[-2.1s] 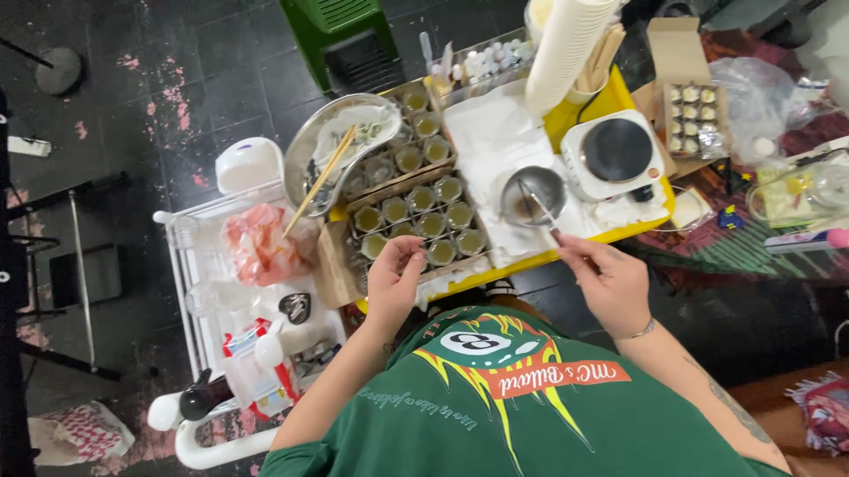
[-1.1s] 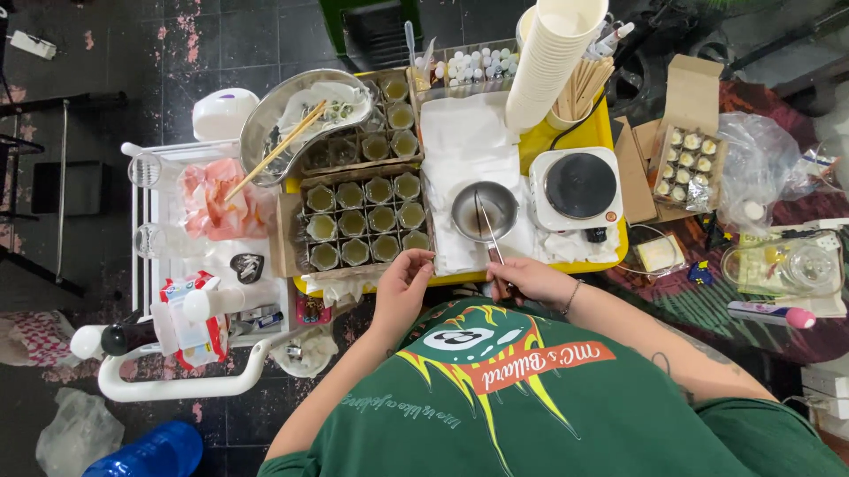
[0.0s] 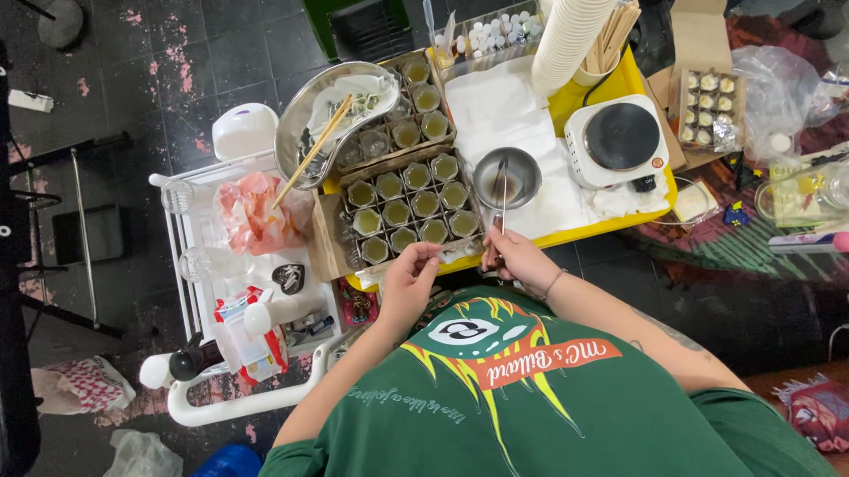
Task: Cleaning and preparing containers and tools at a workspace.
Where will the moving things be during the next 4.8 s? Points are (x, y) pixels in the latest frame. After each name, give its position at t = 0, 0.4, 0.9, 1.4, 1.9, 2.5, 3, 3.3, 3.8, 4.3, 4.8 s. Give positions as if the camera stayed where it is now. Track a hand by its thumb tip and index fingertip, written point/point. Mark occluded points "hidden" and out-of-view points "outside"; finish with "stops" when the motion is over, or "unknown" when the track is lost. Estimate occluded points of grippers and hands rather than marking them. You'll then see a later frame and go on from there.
small steel pot with wooden handle: (507, 179) (505, 179) (506, 180) (538, 172) stops
tall stack of white paper cups: (568, 40) (568, 40) (568, 40) (568, 40) (568, 40) (568, 40) (583, 20) (602, 18) outside (626, 8) (626, 8)
left hand: (436, 261)/(439, 251) (437, 263)/(439, 252) (437, 262)/(439, 252) (441, 264)/(443, 254) (461, 245)/(462, 235) (575, 212)/(573, 199) (560, 220)/(555, 207) (547, 221)/(543, 210) (515, 233)/(514, 222) (317, 216)/(310, 215) (272, 210)/(273, 205)
right hand: (494, 228)/(487, 246) (478, 231)/(472, 253) (472, 265)/(472, 266) (562, 231)/(542, 256) (613, 216)/(588, 225) (708, 98)/(715, 81) (645, 0)/outside (670, 7)/(659, 5) outside (617, 87)/(628, 71) (558, 174)/(554, 156)

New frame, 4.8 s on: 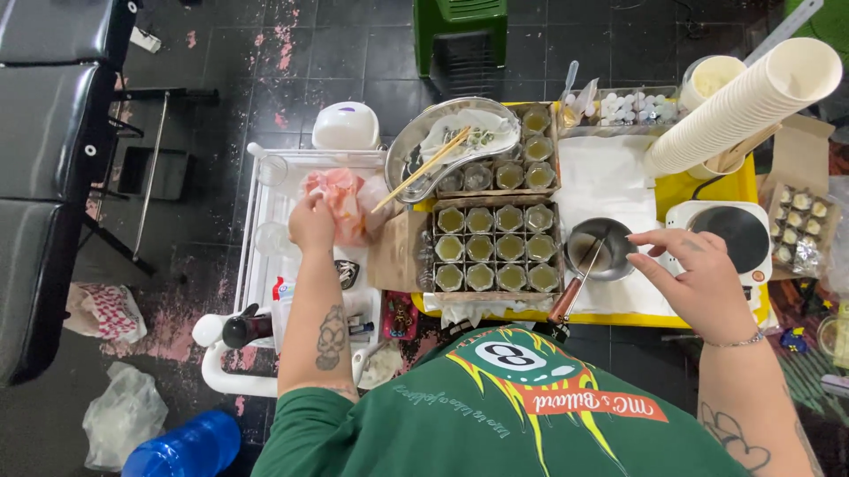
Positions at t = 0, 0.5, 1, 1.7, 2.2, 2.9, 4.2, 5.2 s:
white paper tissue: hidden (306, 164) (527, 291) (580, 306) (636, 333) (649, 366) (521, 348) (638, 314)
white spray bottle: (320, 314) (320, 314) (320, 314) (320, 314) (320, 314) (320, 314) (337, 318) (346, 364)
left hand: (319, 202)/(320, 197) (283, 176)/(281, 165) (501, 298)/(501, 263) (557, 319)/(561, 289) (610, 357)/(618, 336) (610, 333)/(630, 342) (353, 316)/(321, 300) (339, 351)/(268, 341)
right hand: (631, 263)/(632, 244) (627, 277)/(627, 257) (575, 315)/(530, 250) (589, 301)/(602, 246) (645, 350)/(715, 263) (676, 361)/(662, 356) (519, 335)/(507, 309) (653, 309)/(643, 289)

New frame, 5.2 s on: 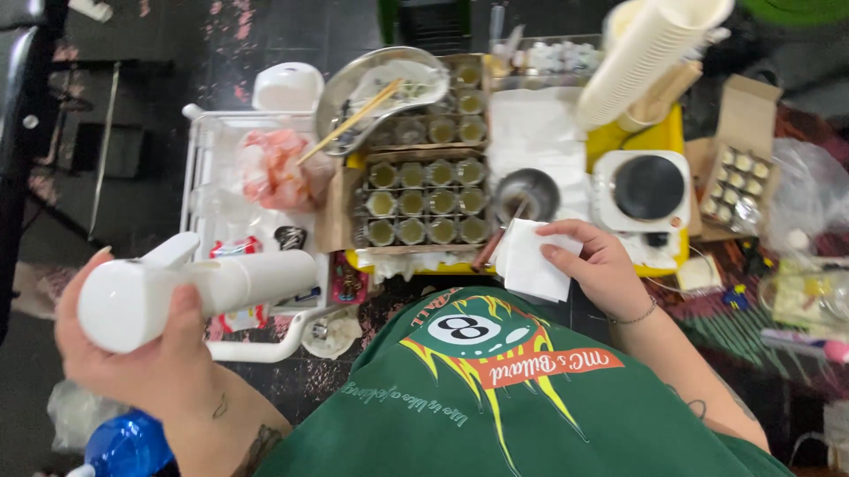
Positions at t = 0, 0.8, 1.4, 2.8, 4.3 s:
white paper tissue: (536, 260) (563, 235) hidden hidden hidden
white spray bottle: (186, 289) (563, 225) (598, 217) (599, 243) (628, 220)
left hand: (189, 281)/(106, 268) (582, 224)/(546, 180) (620, 211)/(588, 187) (593, 262)/(577, 204) (318, 199)/(313, 193)
right hand: (548, 254)/(541, 235) (571, 244)/(570, 240) (559, 278)/(556, 259) (579, 277)/(577, 237) (584, 262)/(642, 251)

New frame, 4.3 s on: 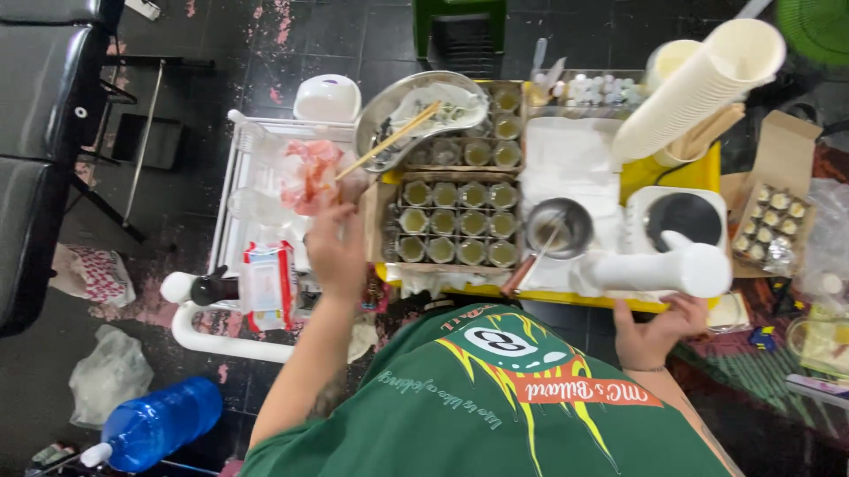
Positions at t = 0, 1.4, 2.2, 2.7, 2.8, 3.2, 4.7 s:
white paper tissue: hidden (516, 284) (645, 356) (647, 325) (660, 328) (676, 350) (577, 317)
left hand: (354, 216)/(349, 209) (502, 225)/(500, 224) (558, 313)/(588, 290) (547, 285)/(570, 289) (553, 291)/(582, 293) (619, 314)/(615, 287) (538, 271)/(558, 271)
right hand: (613, 300)/(676, 297) (533, 284)/(555, 224) (712, 350)/(688, 322) (764, 323)/(722, 306) (765, 325)/(721, 316) (768, 398)/(742, 372) (638, 314)/(608, 306)

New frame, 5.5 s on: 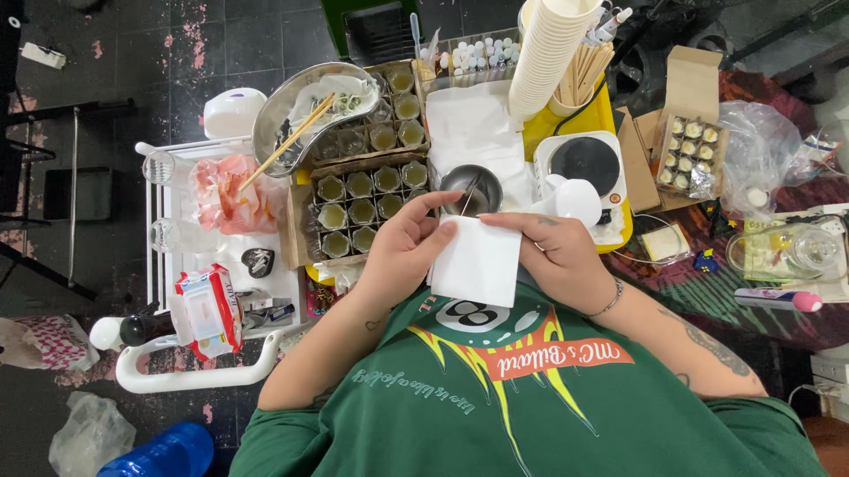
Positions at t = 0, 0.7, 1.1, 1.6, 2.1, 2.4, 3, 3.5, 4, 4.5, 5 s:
white spray bottle: (572, 201) (572, 201) (572, 201) (572, 201) (572, 201) (572, 201) (586, 215) (581, 204) (575, 205) (577, 207) (583, 214)
white paper tissue: (476, 261) (491, 265) (474, 265) (477, 250) (518, 257) (657, 252) (585, 157) (575, 154) (574, 156) (619, 193) hidden
left hand: (453, 229)/(459, 198) (441, 244)/(467, 226) (440, 236)/(452, 236) (469, 251)/(460, 234) (466, 237)/(475, 222) (506, 235)/(507, 185) (577, 244)/(574, 177) (582, 235)/(570, 181) (575, 234)/(565, 188) (574, 243)/(548, 151) (594, 54)/outside
right hand: (519, 239)/(489, 218) (517, 232)/(490, 225) (524, 248)/(495, 249) (506, 245)/(494, 218) (515, 247)/(492, 214) (666, 242)/(651, 220) (607, 145)/(597, 125) (588, 135)/(559, 125) (586, 135)/(555, 127) (623, 174)/(605, 164) (572, 254)/(590, 169)

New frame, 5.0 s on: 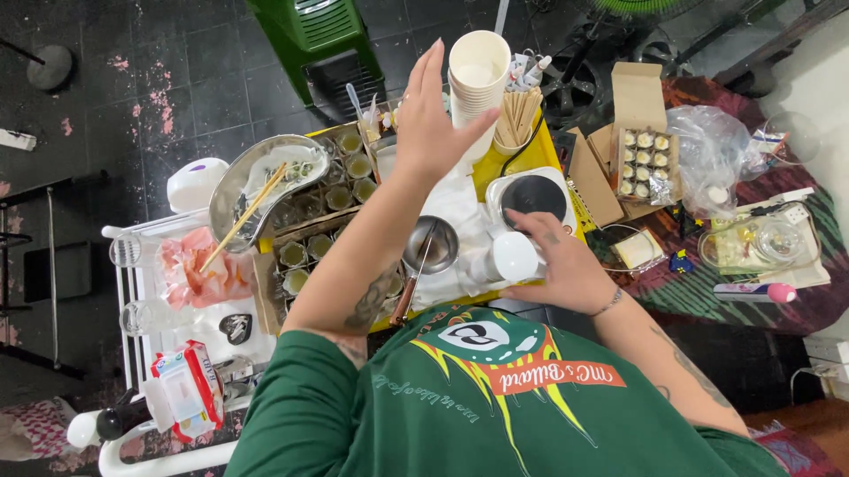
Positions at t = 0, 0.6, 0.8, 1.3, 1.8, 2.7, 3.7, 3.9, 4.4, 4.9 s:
white paper tissue: hidden hidden hidden hidden hidden (481, 219) (421, 306) (420, 304) (417, 298) (391, 303)
single white paper cup: (479, 61) (486, 38) (484, 105) (484, 197) (477, 195) (466, 313) (408, 255) (409, 270) (417, 261) (405, 262)
left hand: (494, 108)/(437, 38) (513, 70)/(469, 8) (508, 126)/(471, 55) (481, 216)/(488, 180) (481, 214)/(474, 170) (450, 357)/(479, 269) (384, 267)/(413, 229) (425, 300)/(394, 244) (392, 224)/(423, 232) (364, 223)/(402, 226)
right hand: (505, 295)/(510, 213) (494, 281)/(492, 223) (491, 284)/(496, 226) (485, 276)/(494, 235) (487, 290)/(494, 221) (466, 226)/(434, 184) (450, 294)/(397, 290) (441, 278)/(413, 225) (434, 311)/(385, 332) (411, 313)/(367, 324)

